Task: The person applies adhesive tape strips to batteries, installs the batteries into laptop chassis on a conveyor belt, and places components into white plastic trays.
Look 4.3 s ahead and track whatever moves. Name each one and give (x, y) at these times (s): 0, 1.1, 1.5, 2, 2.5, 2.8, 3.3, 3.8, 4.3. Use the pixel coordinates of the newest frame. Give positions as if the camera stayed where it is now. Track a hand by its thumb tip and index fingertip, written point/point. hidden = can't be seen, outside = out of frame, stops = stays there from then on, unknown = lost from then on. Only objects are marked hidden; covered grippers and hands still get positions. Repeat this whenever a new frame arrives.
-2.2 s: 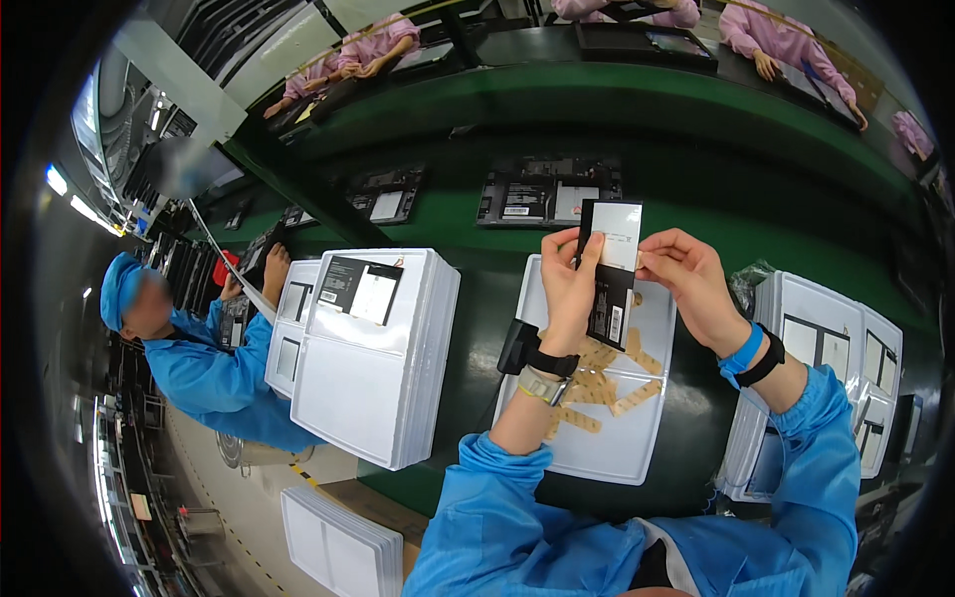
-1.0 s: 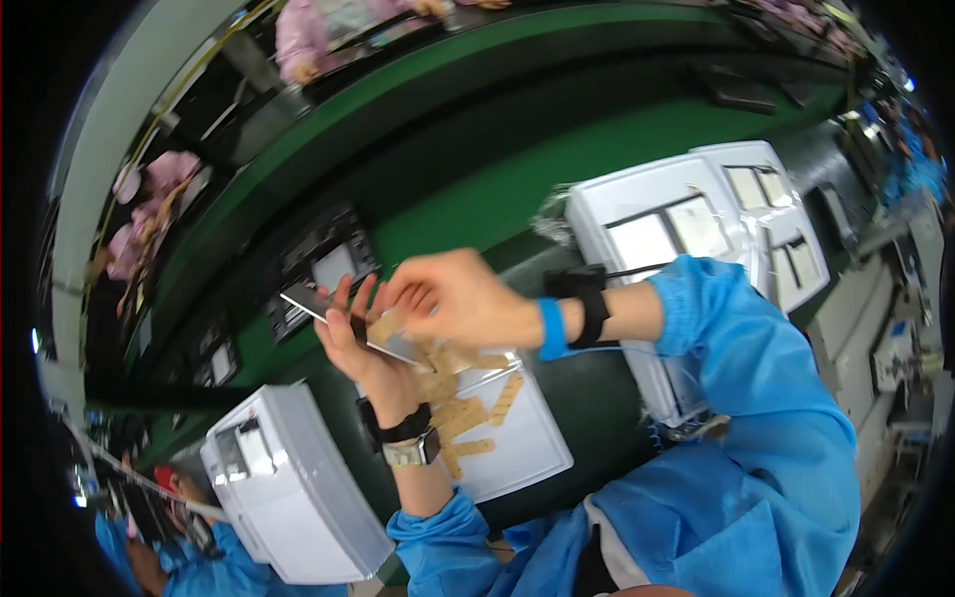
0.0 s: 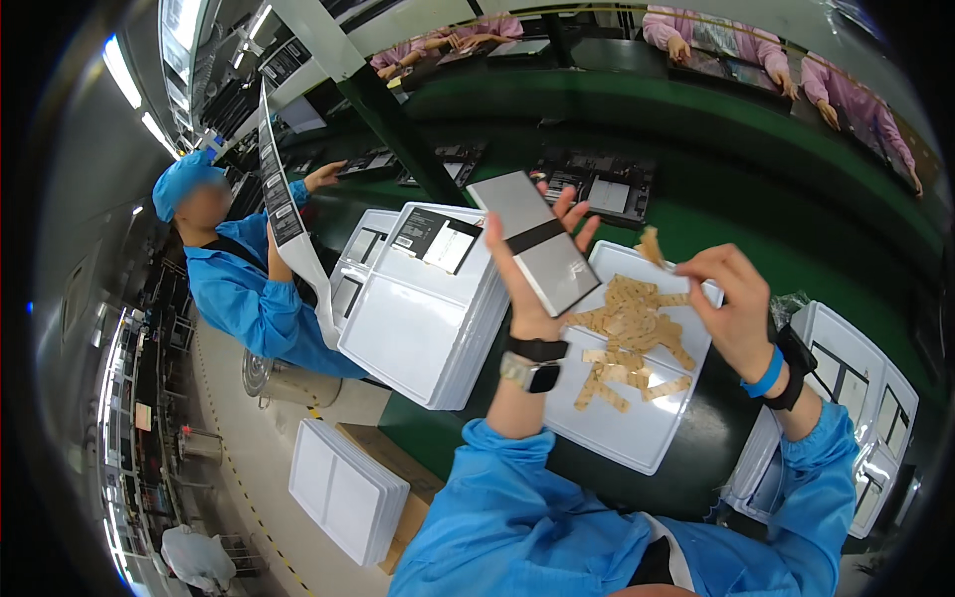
flat silver and black battery: (534, 240) (458, 232) stops
clear plastic backing sheet: hidden hidden (855, 468) (838, 480) (831, 492) (832, 478) (808, 447) (802, 405) (789, 388)
black tape strip: hidden hidden hidden hidden (854, 468) (853, 457) (845, 448) (873, 419) (856, 383)
left hand: (488, 211)/(549, 182) (462, 158)/(430, 150) (826, 302)/(832, 258) (829, 486)/(853, 464) (844, 471)/(843, 454) (844, 449)/(850, 437) (827, 446)/(833, 433) (830, 426)/(839, 385) (823, 416)/(844, 384)
right hand: (696, 276)/(688, 266) (880, 494)/(886, 488) (838, 502)/(843, 488) (841, 508)/(854, 492) (859, 497)/(899, 463) (860, 465)/(875, 447) (849, 451)/(875, 423) (887, 430)/(908, 404) (863, 384)/(877, 361)

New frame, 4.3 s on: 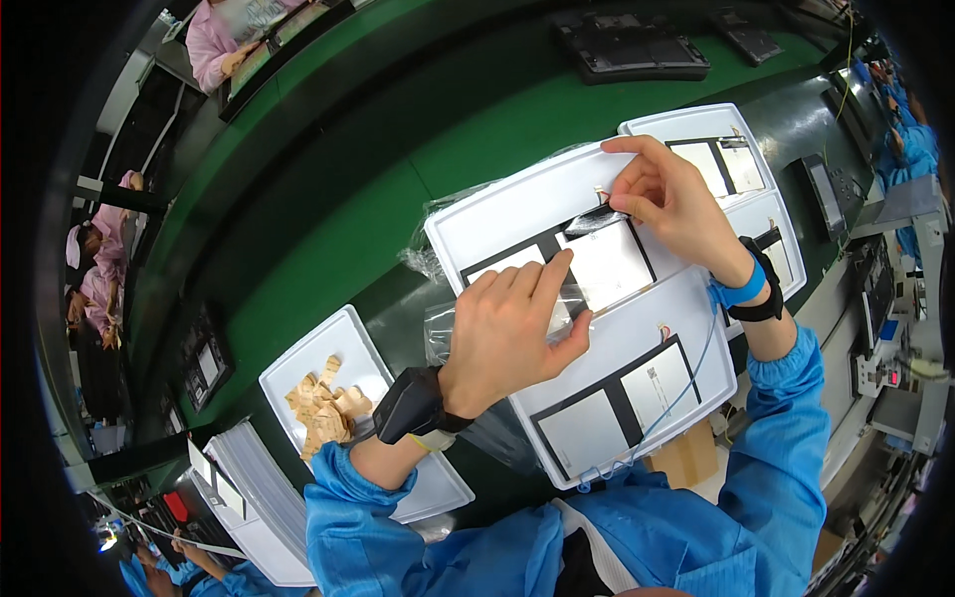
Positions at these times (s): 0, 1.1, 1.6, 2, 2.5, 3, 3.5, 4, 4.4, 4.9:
clear plastic backing sheet: (485, 351) (485, 362) (531, 405) (610, 474) (587, 518) (575, 499) (584, 500) (591, 496) (620, 532) (653, 408)
black tape strip: hidden hidden hidden (580, 431) (672, 428) (652, 357) stops
left hand: (577, 310)/(569, 249) (579, 296)/(556, 230) (641, 380)/(618, 258) (604, 426)/(596, 399) (639, 463)/(623, 429) (622, 423)/(619, 382) (621, 420)/(632, 363) (618, 420)/(624, 369) (660, 511)/(686, 489) (453, 490)/(456, 462)
right hand: (614, 197)/(608, 150) (626, 196)/(615, 152) (620, 337)/(611, 301) (666, 418)/(669, 381) (719, 426)/(734, 396) (679, 336)/(678, 291) (674, 337)/(680, 295) (663, 386)/(655, 355) (629, 515)/(620, 481) (651, 404)/(656, 395)

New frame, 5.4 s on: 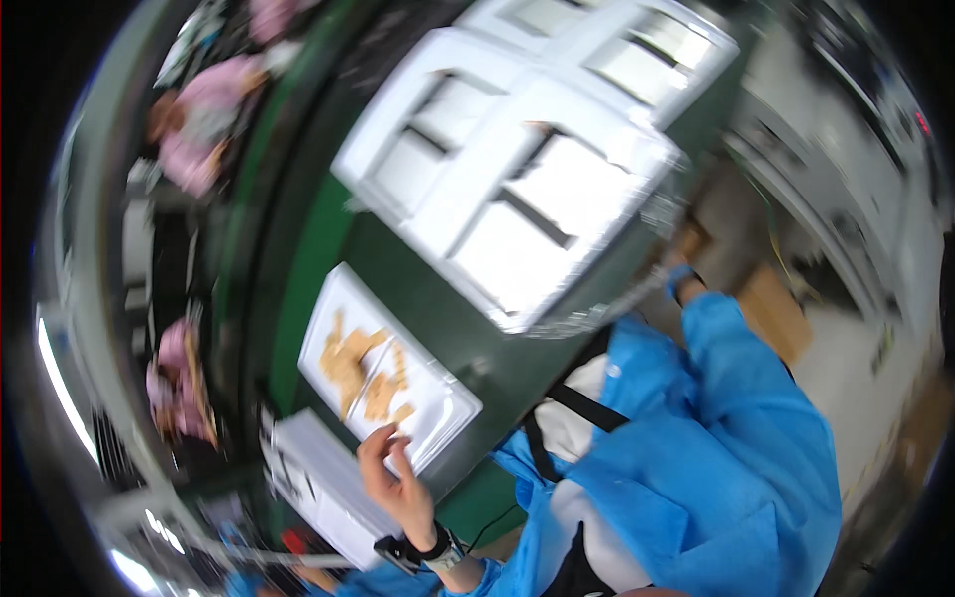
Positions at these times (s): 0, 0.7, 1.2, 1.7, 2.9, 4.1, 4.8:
flat silver and black battery: (291, 470) (291, 470) (291, 470) (291, 470) (265, 480) (272, 491) (267, 474)
black laptop chassis: (391, 42) (391, 42) (391, 42) hidden hidden (407, 94) (321, 237)
left hand: (397, 436)/(395, 420) (338, 527)/(327, 519) (320, 478)/(298, 478) (295, 458)/(280, 476) (273, 465)/(255, 491) (291, 471)/(256, 484) (288, 469)/(251, 480)
right hand: (660, 266)/(665, 257) (633, 260)/(635, 259) (591, 291)/(595, 286) (559, 330)/(562, 322) (172, 441)/(177, 431) (444, 37)/(451, 20) (324, 207)/(327, 179)

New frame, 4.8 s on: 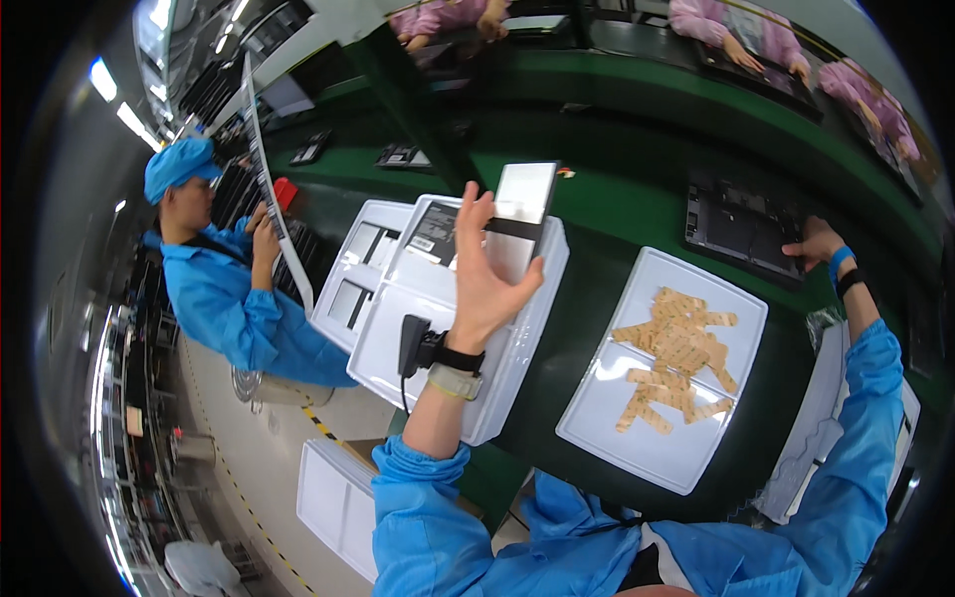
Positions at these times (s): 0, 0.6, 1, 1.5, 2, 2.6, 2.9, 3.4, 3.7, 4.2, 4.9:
flat silver and black battery: (516, 224) (676, 193) (747, 196) (757, 205) (716, 213) (695, 221) (689, 219) (685, 217) (675, 223) (657, 211) (636, 202)
black laptop chassis: (745, 228) (720, 222) stops
left hand: (534, 258)/(488, 191) (625, 235)/(608, 157) (683, 178)/(689, 179) (721, 239)/(725, 218) (709, 221)/(706, 188) (662, 247)/(671, 178) (657, 247)/(666, 179) (651, 242)/(665, 178) (664, 256)/(653, 184) (658, 246)/(643, 185) (652, 234)/(630, 175)
right hand: (787, 248)/(803, 244) (717, 192)/(702, 126) (808, 180)/(805, 143) (808, 197)/(807, 175) (753, 205)/(754, 177) (729, 218)/(734, 196) (724, 220)/(730, 200) (715, 256)/(725, 192) (705, 260)/(719, 199) (676, 249)/(682, 198) (698, 336)/(701, 326)

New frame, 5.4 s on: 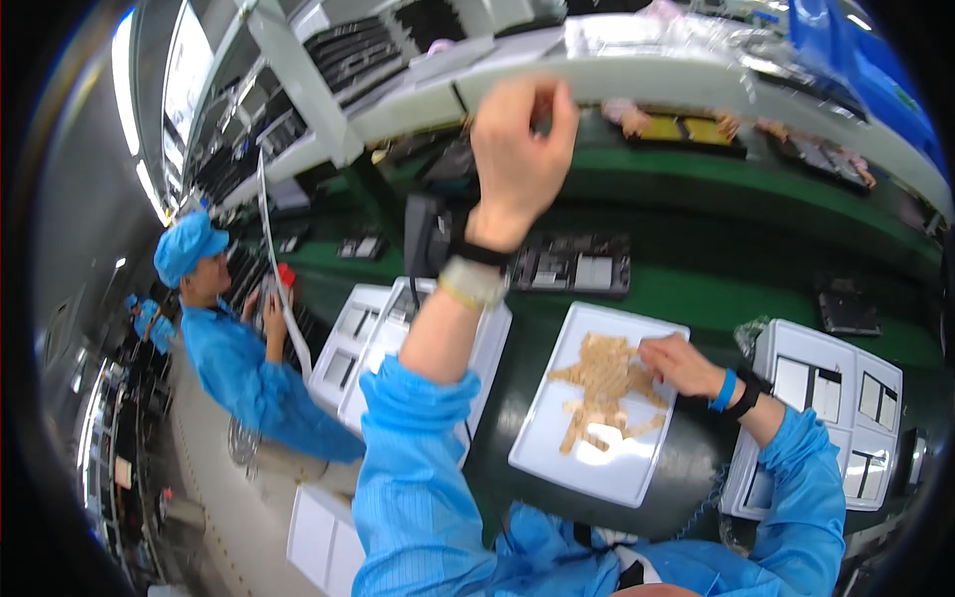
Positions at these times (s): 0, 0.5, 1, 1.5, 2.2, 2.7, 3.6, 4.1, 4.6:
flat silver and black battery: (428, 312) (428, 312) (430, 313) (430, 311) (573, 323) (573, 325) (544, 301) (538, 299) (517, 304)
tan adhesive liner strip: hidden hidden hidden hidden hidden hidden (573, 316) (573, 336) hidden
left hand: (568, 92)/(560, 96) (580, 94)/(547, 45) (438, 314)/(444, 281) (449, 317)/(427, 281) (574, 293)/(562, 282) (596, 319)/(569, 288) (545, 278)/(540, 277) (532, 274)/(542, 276) (501, 271)/(536, 280)
right hand: (642, 346)/(651, 365) (638, 359)/(652, 380) (634, 364)/(636, 368) (586, 320)/(582, 319) (617, 282)/(611, 272) (597, 313)/(593, 305) (601, 313)/(597, 306) (594, 333)/(589, 326) (669, 337)/(667, 324)

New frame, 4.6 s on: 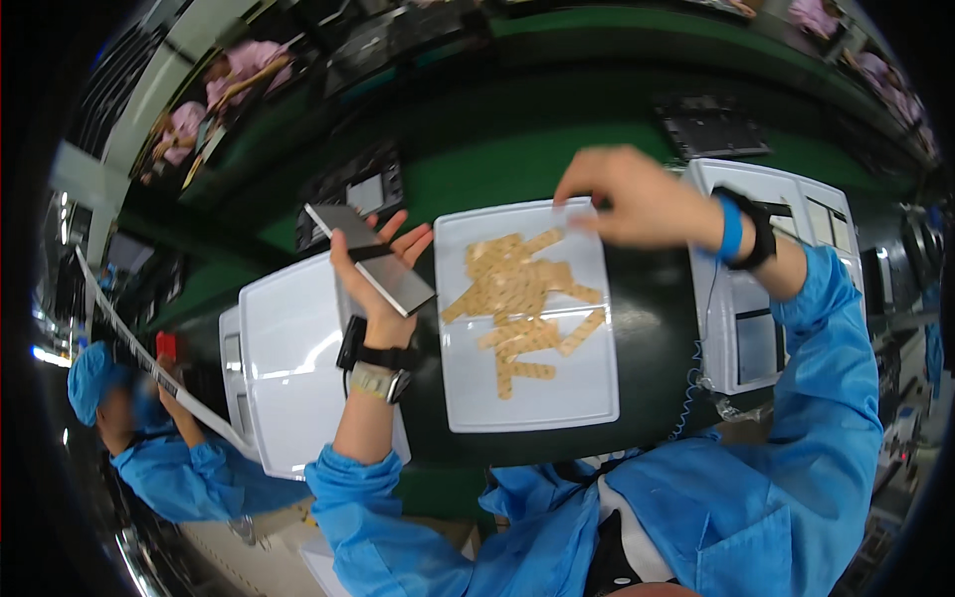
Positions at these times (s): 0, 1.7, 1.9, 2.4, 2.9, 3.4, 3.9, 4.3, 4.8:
flat silver and black battery: (370, 257) (602, 124) (564, 139) (550, 146) (541, 146) (528, 145) stops
black laptop chassis: (712, 127) (712, 127) (712, 127) (646, 104) (593, 108) (537, 114) (526, 135) stops
left hand: (332, 228)/(381, 214) (566, 137)/(558, 135) (548, 158)/(528, 114) (532, 185)/(508, 121) (522, 181)/(503, 117) (538, 175)/(500, 124) (528, 173)/(488, 134) outside unknown
right hand: (578, 220)/(570, 203) (645, 114)/(644, 88) (603, 136)/(601, 108) (593, 146)/(587, 111) (596, 166)/(578, 108) (557, 172)/(555, 118) (560, 171)/(550, 131) (531, 198)/(545, 197) (519, 221)/(521, 211)

